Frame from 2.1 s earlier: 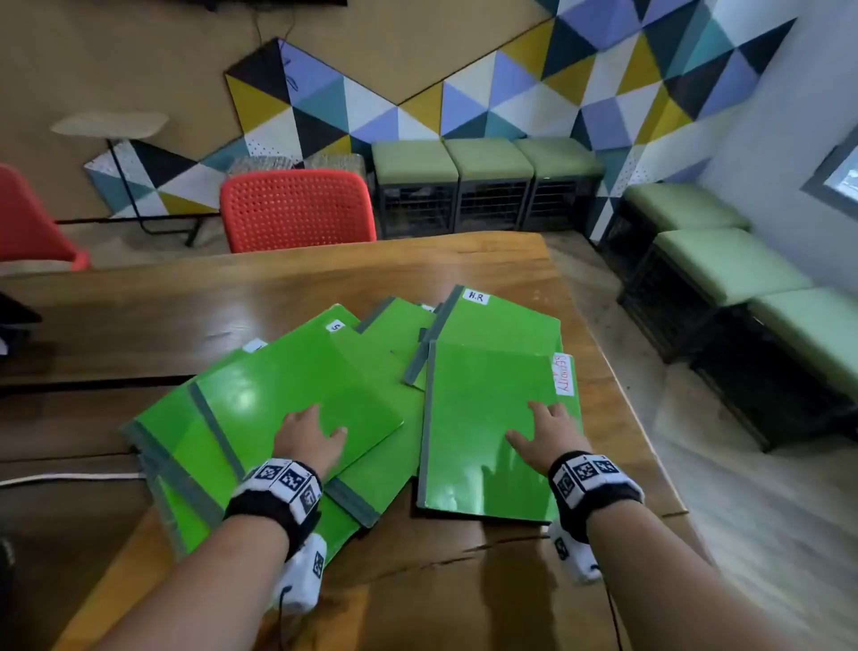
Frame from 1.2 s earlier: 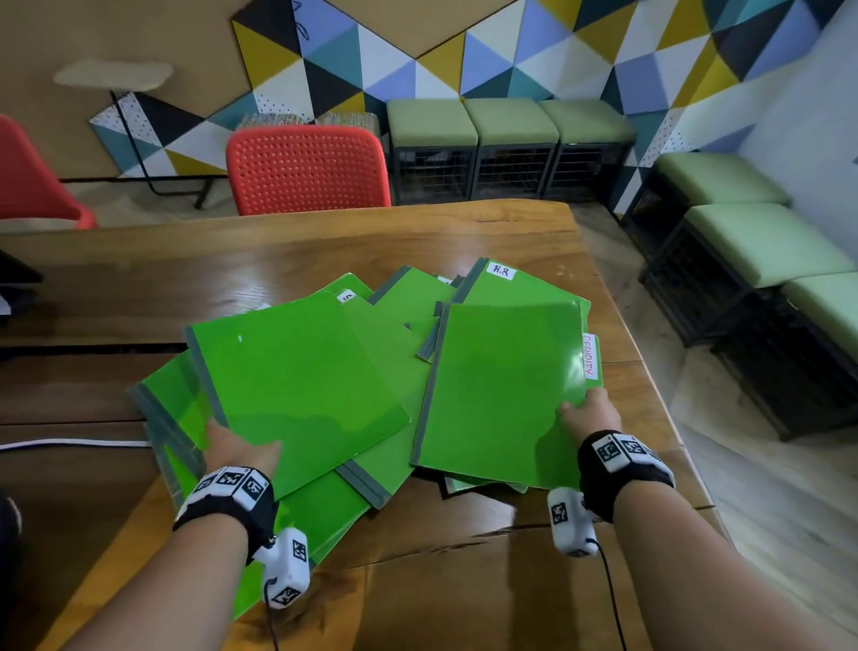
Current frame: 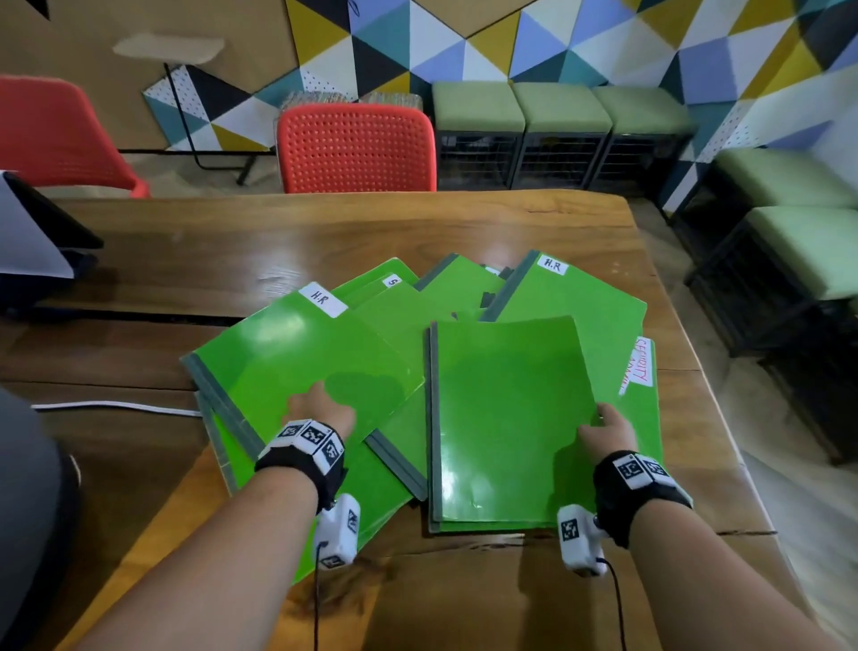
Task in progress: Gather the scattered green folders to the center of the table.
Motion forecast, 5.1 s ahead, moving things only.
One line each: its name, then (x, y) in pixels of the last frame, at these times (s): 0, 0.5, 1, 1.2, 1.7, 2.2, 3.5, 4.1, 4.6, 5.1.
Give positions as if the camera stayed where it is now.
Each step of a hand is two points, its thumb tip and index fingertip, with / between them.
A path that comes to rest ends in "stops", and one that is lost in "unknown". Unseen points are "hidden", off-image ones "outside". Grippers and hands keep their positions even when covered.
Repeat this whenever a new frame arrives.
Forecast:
bunch of plain green folders: (512, 420) (441, 385) (366, 387) (371, 390) (453, 399) (474, 436) (402, 411) (366, 412) (321, 443) (297, 432)
bunch of green folders with H.R label: (302, 376) (269, 427) (228, 429) (259, 420) (361, 416) hidden hidden hidden hidden hidden
green folder with H.R label on top edge: (583, 306) (583, 306) (583, 306) (583, 306) (583, 306) (583, 306) (583, 306) (561, 315) (478, 318) (405, 409)
green folder with black ADMIN label: hidden hidden hidden hidden (329, 359) (360, 344) hidden hidden hidden hidden
left hand: (342, 415)/(318, 392) (261, 477)/(159, 453) (202, 479)/(212, 454) (252, 470)/(242, 446) (339, 431)/(340, 420) (335, 377)/(312, 384) (331, 407)/(302, 381) (286, 410)/(262, 387) (273, 440)/(254, 418) (309, 405)/(262, 415)
right hand: (586, 436)/(595, 406) (513, 392)/(521, 366) (443, 398)/(460, 367) (449, 407)/(459, 378) (523, 404)/(535, 388) (546, 429)/(556, 410) (571, 396)/(621, 406) (623, 381)/(637, 363) (545, 378)/(568, 359) (498, 447)/(497, 410)

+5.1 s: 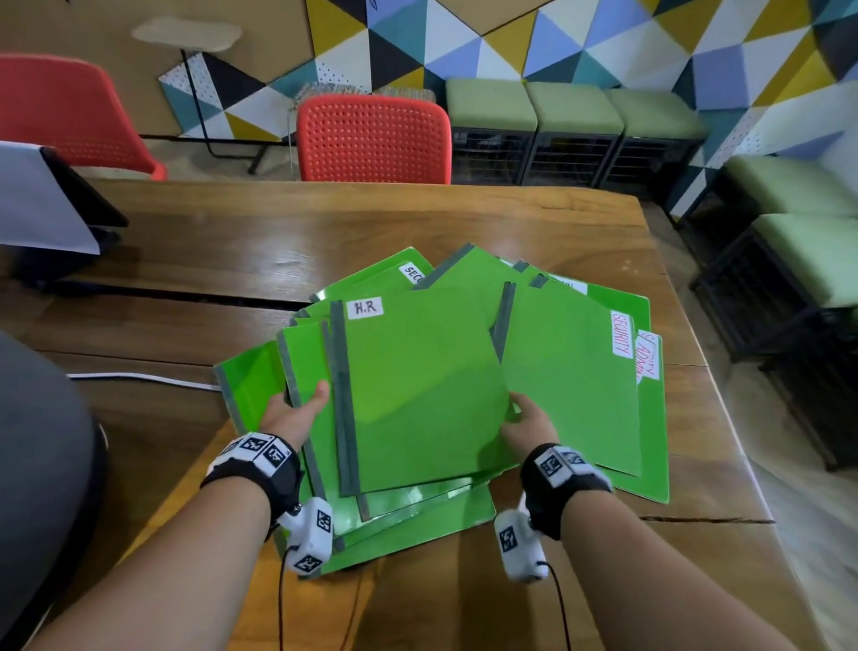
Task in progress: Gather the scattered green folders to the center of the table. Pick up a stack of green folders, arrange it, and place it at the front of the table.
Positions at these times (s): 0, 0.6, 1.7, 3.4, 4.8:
green folder with H.R label on top edge: (422, 389) (433, 347) (438, 416) (483, 583) (483, 583)
green folder with red SECURITY label: (570, 373) (570, 373) (570, 373) (570, 373) (360, 407)
bright green folder with grey spine: (252, 383) (252, 383) (252, 383) (343, 413) hidden
left hand: (330, 383)/(282, 391) (325, 414)/(311, 371) (352, 512)/(325, 464) (296, 461)/(262, 470) (296, 455)/(295, 434)
right hand: (509, 430)/(508, 396) (511, 404)/(529, 360) (545, 482)/(544, 444) (446, 460)/(447, 425) (432, 432)/(450, 384)

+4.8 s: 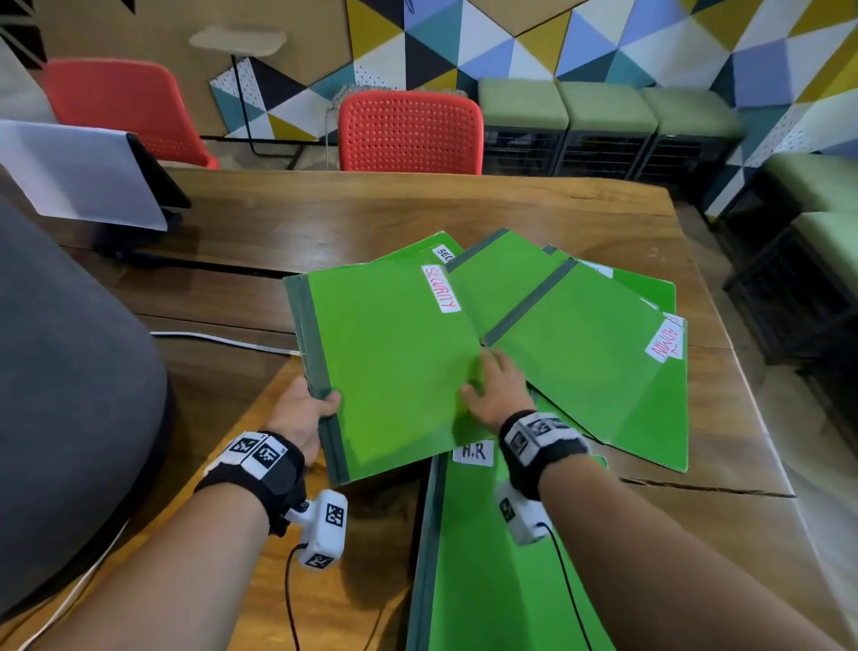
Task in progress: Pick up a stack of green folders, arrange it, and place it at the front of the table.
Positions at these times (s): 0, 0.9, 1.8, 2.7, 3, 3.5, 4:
green folder with red SECURITY label: (395, 365) (422, 340) (500, 331) (550, 319) (531, 337) (529, 327) (522, 280)
green folder with red ADMIN label: (583, 349) (583, 349) (620, 339) (647, 308) hidden hidden hidden
green folder with worn grey spine: (503, 275) (503, 275) (503, 275) (503, 275) (503, 244) (497, 251) (495, 204)
left hand: (338, 404)/(337, 386) (279, 361)/(277, 338) (454, 338)/(441, 339) (502, 309)/(484, 289) (462, 296)/(457, 282) (446, 293)/(434, 286) (439, 271)/(440, 274)
right hand: (460, 389)/(478, 349) (504, 363)/(506, 342) (610, 390)/(630, 390) (590, 358)/(621, 364) (586, 367)/(609, 369) (588, 354)/(606, 347) (581, 309)/(603, 301)

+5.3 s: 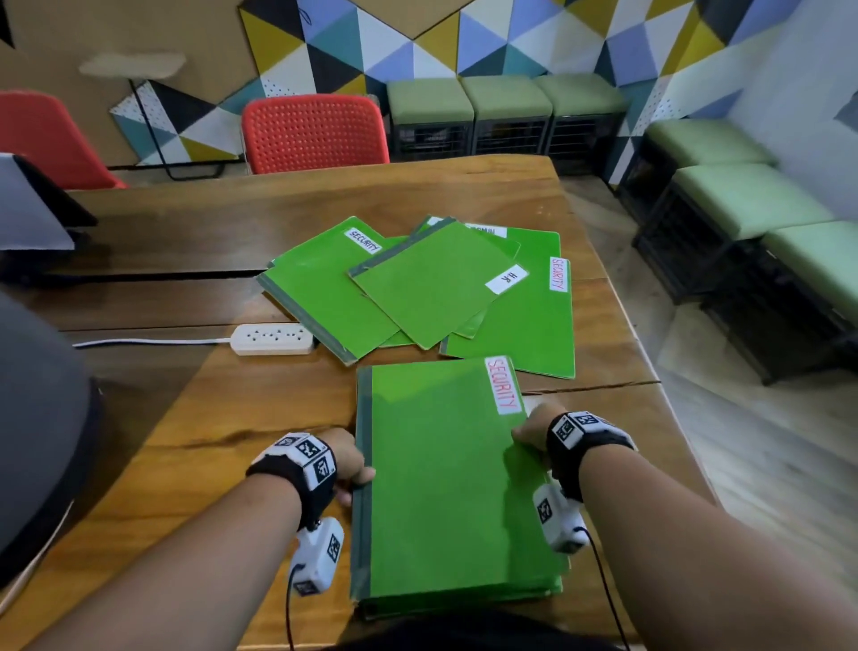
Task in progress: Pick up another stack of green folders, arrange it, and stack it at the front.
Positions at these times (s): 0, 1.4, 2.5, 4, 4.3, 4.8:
green folder with H.R label on side edge: (437, 282) (432, 272) (393, 263) (497, 304) (492, 303) (434, 220)
green folder with black SECURITY label: (328, 289) (325, 291) (294, 243) hidden hidden hidden
green folder with black ADMIN label: (530, 252) (530, 252) (530, 252) (530, 252) (492, 222) (446, 97)
green folder with red SECURITY label: (530, 329) (530, 329) (530, 329) (565, 285) hidden hidden
left hand: (371, 475)/(351, 453) (346, 309)/(327, 312) (313, 254)/(305, 241) (455, 300)/(429, 294) (446, 306)/(422, 285) (385, 254)/(370, 233)
right hand: (513, 436)/(527, 443) (475, 306)/(482, 316) (470, 267)/(472, 249) (553, 305)/(569, 311) (544, 300)/(557, 301) (492, 244)/(501, 221)

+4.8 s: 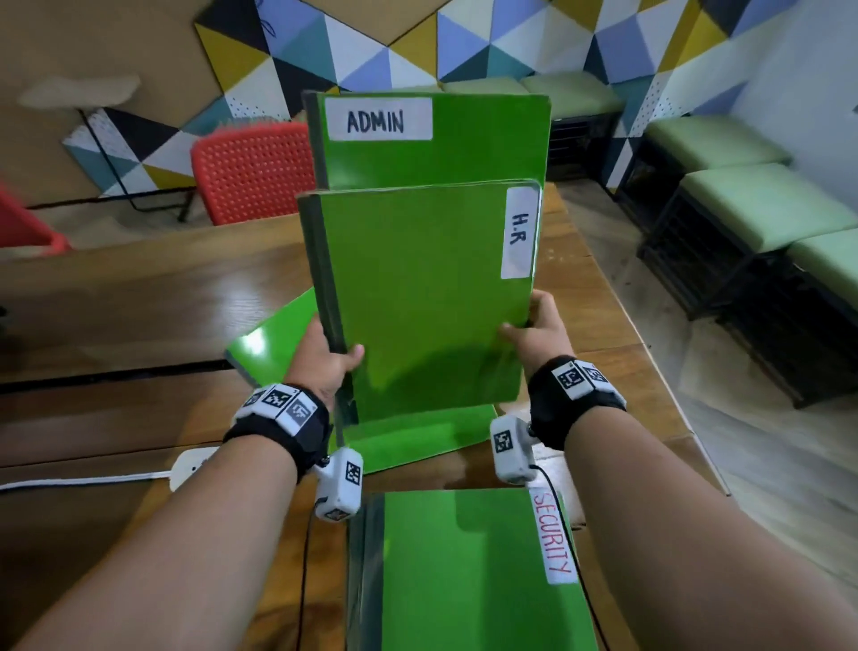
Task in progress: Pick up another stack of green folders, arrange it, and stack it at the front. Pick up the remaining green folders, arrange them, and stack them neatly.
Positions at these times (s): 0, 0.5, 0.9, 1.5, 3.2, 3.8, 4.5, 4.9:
green folder with H.R label on side edge: (426, 302) (421, 342) (443, 322) (466, 574) (491, 624) stops
green folder with small white mark: (416, 436) (416, 436) (416, 436) (416, 436) (375, 359) (351, 339) (357, 340) (434, 581)
plain glossy green folder: (275, 342) (275, 342) (275, 342) (275, 342) (275, 342) (272, 355) (256, 308) (335, 536)
left hand: (365, 353)/(345, 323) (329, 383)/(320, 355) (328, 387)/(305, 364) outside unknown
right hand: (503, 332)/(514, 301) (511, 375)/(505, 342) (554, 376)/(560, 340) (568, 601)/(587, 630) (445, 416)/(451, 394) (427, 415)/(404, 382) (434, 367)/(457, 334) (529, 500)/(531, 489)

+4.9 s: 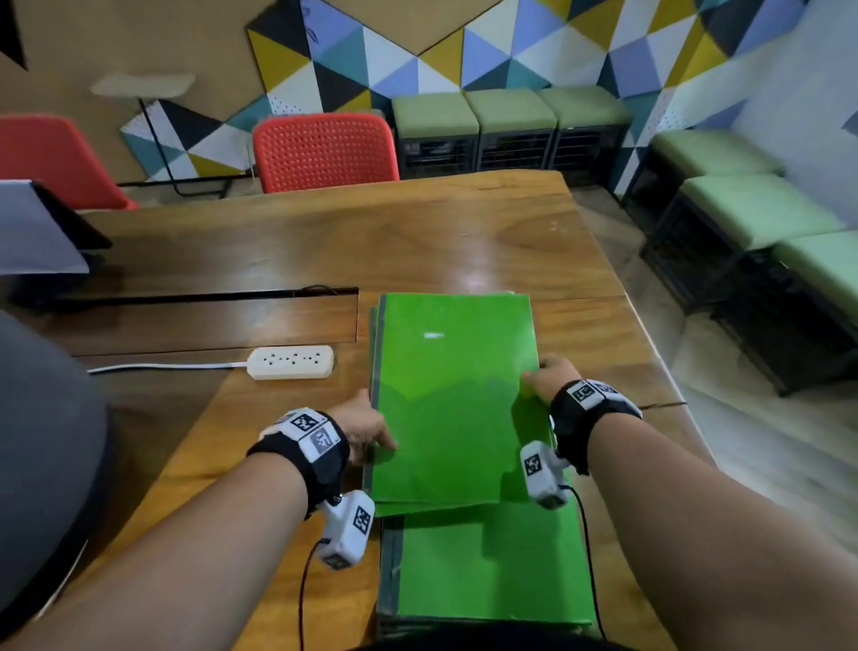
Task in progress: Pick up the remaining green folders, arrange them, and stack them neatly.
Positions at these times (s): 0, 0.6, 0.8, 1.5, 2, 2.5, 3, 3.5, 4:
green folder with small white mark: (456, 399) (484, 493) (476, 490) (453, 352) (438, 371) (439, 368) (436, 360) (424, 381) (422, 349)
left hand: (400, 451)/(382, 413) (422, 473)/(404, 476) (425, 462)/(402, 468) (385, 385)/(377, 345) (377, 379)/(350, 324) (375, 390)/(359, 346) (375, 388)/(344, 365) (368, 386)/(335, 388) (373, 364)/(345, 371)
right hand: (525, 378)/(527, 377) (547, 471)/(560, 479) (535, 473)/(547, 476) (521, 327)/(538, 304) (506, 365)/(530, 297) (510, 372)/(519, 330) (511, 383)/(519, 369) (493, 379)/(502, 382) (483, 359)/(492, 367)

